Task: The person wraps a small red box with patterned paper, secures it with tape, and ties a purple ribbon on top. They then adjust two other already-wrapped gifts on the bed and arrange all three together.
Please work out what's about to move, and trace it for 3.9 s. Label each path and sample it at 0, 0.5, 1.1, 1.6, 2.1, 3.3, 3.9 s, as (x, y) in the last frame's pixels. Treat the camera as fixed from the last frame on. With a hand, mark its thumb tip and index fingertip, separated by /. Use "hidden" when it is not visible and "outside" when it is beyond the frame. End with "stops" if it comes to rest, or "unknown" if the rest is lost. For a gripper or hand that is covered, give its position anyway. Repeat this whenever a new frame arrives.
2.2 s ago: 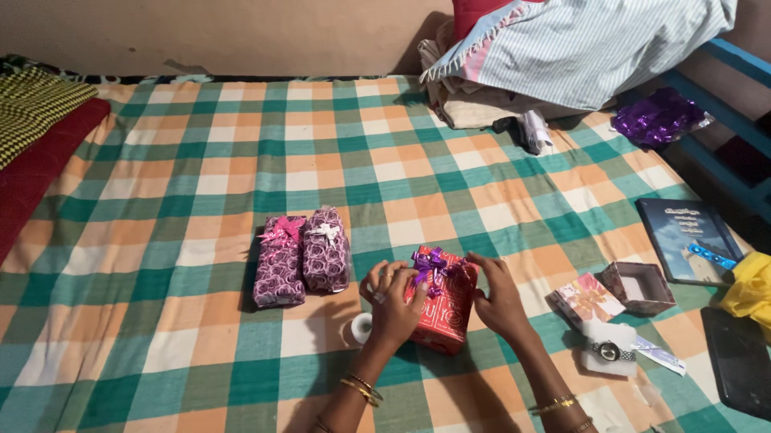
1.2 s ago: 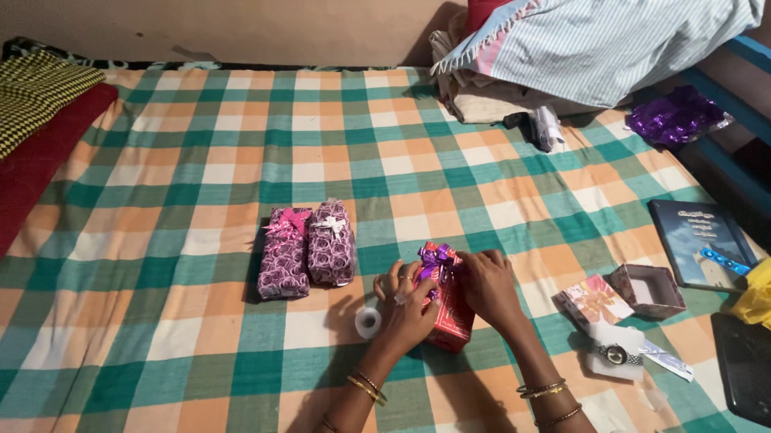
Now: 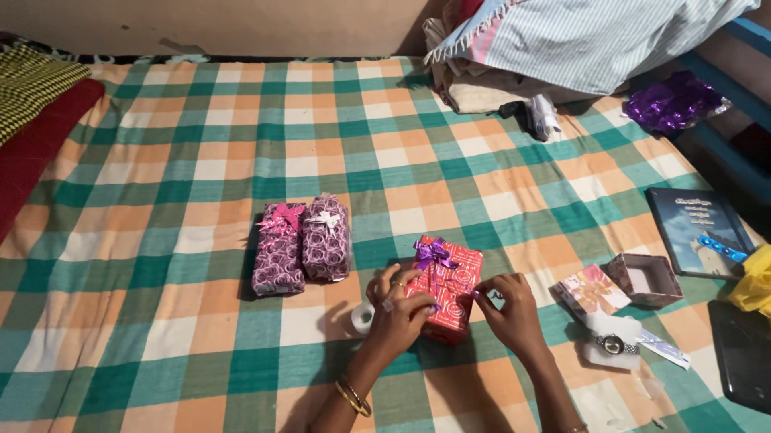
left hand: (432, 312)/(432, 306) (432, 309)/(422, 298) (438, 273)/(444, 262) (450, 279)/(458, 276) (441, 269)/(450, 273) (412, 258)/(416, 248) (412, 288)/(426, 283)
right hand: (478, 295)/(480, 290) (472, 312)/(479, 284) (458, 278)/(460, 268) (464, 281)/(467, 278) (492, 300)/(498, 302) (490, 283)/(481, 256) (497, 299)/(481, 263)

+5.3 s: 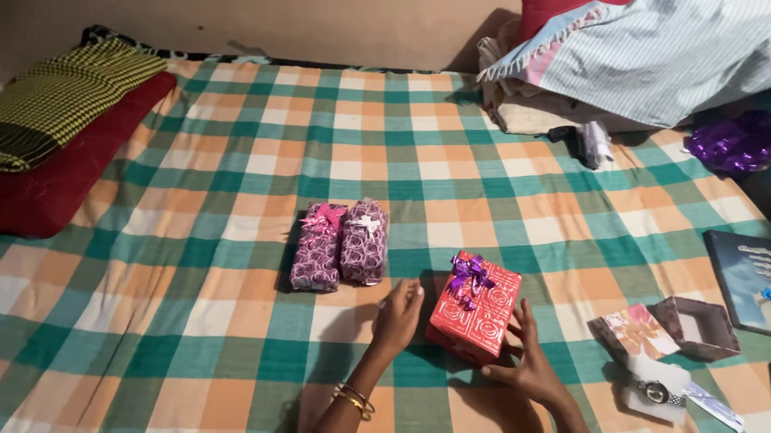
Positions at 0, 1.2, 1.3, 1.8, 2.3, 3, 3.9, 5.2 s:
red gift box with purple bow: (475, 308) (427, 252) stops
purple patterned gift with white bow: (364, 243) (364, 243) (364, 243) (367, 241) (372, 232) (370, 234) (366, 262) (366, 262)
white roll of tape: (394, 322) (394, 322) (394, 322) (394, 322) (394, 322) (394, 322) hidden (492, 351)
left hand: (420, 290)/(418, 285) (396, 269)/(393, 268) (368, 260)/(375, 269) (364, 258)/(351, 248) (394, 243)/(346, 215) (379, 244)/(352, 223) (425, 329)/(414, 316) (498, 380)/(485, 351)
right hand: (482, 368)/(526, 296) (445, 297)/(463, 252) (449, 294)/(467, 255) (439, 289)/(445, 265) (461, 301)/(468, 271) (458, 301)/(469, 272) (455, 319)/(459, 302) (498, 360)/(500, 332)

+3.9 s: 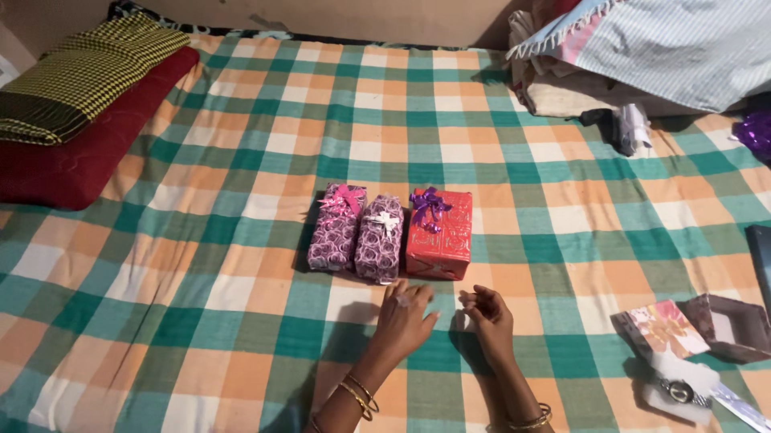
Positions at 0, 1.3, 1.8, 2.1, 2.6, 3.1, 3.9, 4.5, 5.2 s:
white roll of tape: hidden (506, 342) (510, 327) (504, 321) (504, 317) (502, 315) (520, 315) (524, 312) (518, 312)
left hand: (438, 314)/(427, 301) (509, 371)/(498, 341) (508, 352)/(499, 328) (506, 343)/(489, 321) (510, 341)/(493, 322) (507, 338)/(496, 320) (515, 339)/(514, 319) (511, 331)/(505, 300) (498, 307)/(510, 289)
right hand: (469, 305)/(474, 289) (510, 350)/(514, 322) (519, 331)/(507, 318) (519, 351)/(542, 315) (510, 341)/(535, 312) (510, 335)/(532, 308) (535, 331)/(553, 326) (521, 341)/(563, 327) (517, 337)/(549, 316)

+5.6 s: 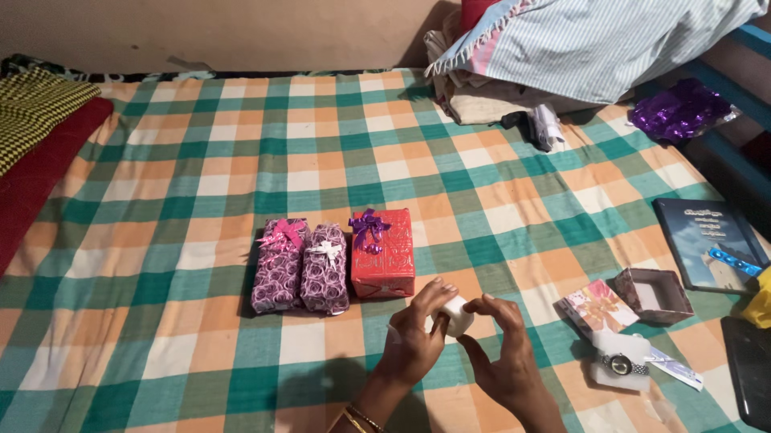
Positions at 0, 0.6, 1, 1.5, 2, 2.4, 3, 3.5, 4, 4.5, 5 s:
white roll of tape: (454, 316) (453, 316) (455, 311) (453, 313) (454, 312) (452, 313) (455, 313) (456, 321) (438, 325) stops
left hand: (449, 314)/(440, 280) (449, 316)/(443, 281) (452, 309)/(438, 280) (448, 306)/(440, 295) (448, 305)/(440, 297) (445, 305)/(439, 299) (448, 305)/(438, 296) (474, 352)/(460, 327) (458, 341)/(441, 338) (455, 336)/(432, 331) (461, 342)/(439, 329)
right hand: (461, 336)/(487, 294) (463, 337)/(487, 300) (459, 337)/(494, 308) (461, 336)/(492, 312) (461, 340)/(495, 310) (459, 337)/(488, 311) (473, 323)/(477, 312) (485, 318)/(479, 314) (496, 317)/(488, 317) (489, 322)/(483, 284) (464, 325)/(461, 319)

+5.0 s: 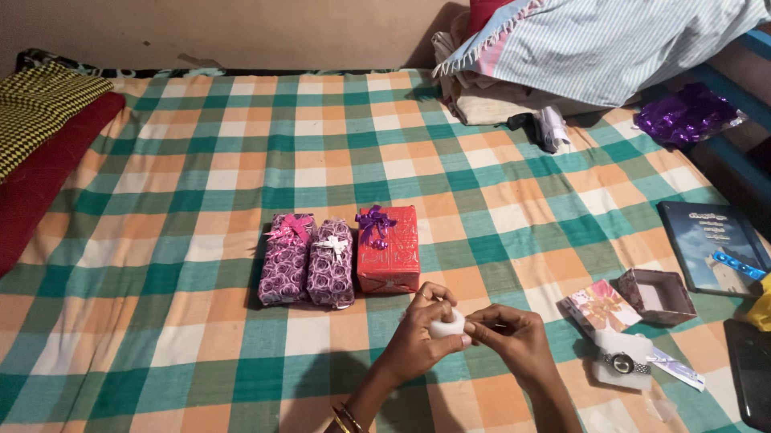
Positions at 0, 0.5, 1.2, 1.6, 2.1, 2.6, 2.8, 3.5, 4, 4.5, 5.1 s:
purple patterned gift with white bow: (331, 263) (331, 263) (326, 256) (332, 249) (356, 260) (473, 315) (469, 319) (470, 324) (473, 322) (465, 323) (467, 320)
white roll of tape: (447, 324) (435, 349) (363, 349) (328, 350) stops
left hand: (469, 343)/(446, 330) (444, 377)/(431, 356) (360, 291)/(327, 274) (350, 271)/(324, 246) (368, 289)/(318, 271) (473, 350)/(432, 311) (472, 356)/(434, 317) (471, 378)/(460, 313) (477, 365)/(466, 318) (474, 362)/(458, 327) (475, 354)/(468, 337)
right hand: (471, 326)/(469, 321) (482, 304)/(487, 306) (440, 322)/(446, 296) (440, 334)/(448, 304) (456, 323)/(470, 288) (493, 337)/(538, 294) (489, 341)/(532, 300) (495, 346)/(543, 304) (495, 351)/(534, 300) (479, 346)/(499, 292) (486, 348)/(512, 289)

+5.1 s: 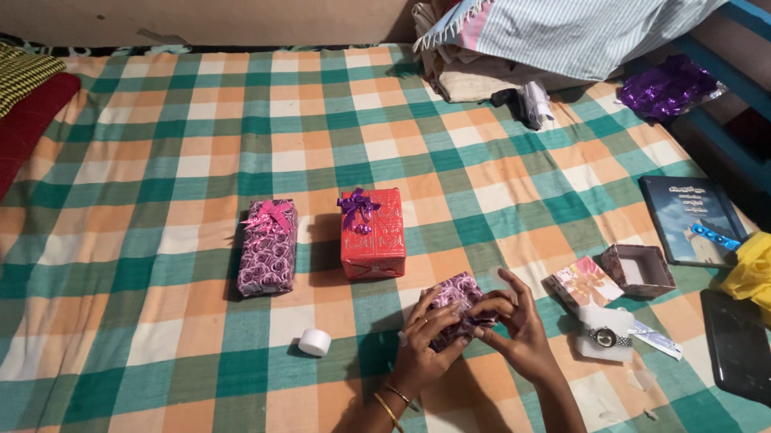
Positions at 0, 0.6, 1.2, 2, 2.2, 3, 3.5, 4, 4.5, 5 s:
left hand: (464, 339)/(456, 322) (464, 336)/(455, 329) (457, 326)/(455, 326) (425, 320)/(448, 291) (432, 316)/(441, 291) (440, 314)/(453, 297) (458, 320)/(457, 297) (457, 323)/(464, 295) (463, 329)/(449, 304) (463, 327)/(455, 306)
right hand: (475, 332)/(500, 272) (485, 325)/(513, 270) (487, 314)/(514, 271) (486, 322)/(510, 271) (482, 320)/(510, 270) (467, 309)/(502, 266) (467, 308)/(515, 266) (475, 307)/(515, 270) (467, 309)/(520, 270) (476, 311)/(508, 268)

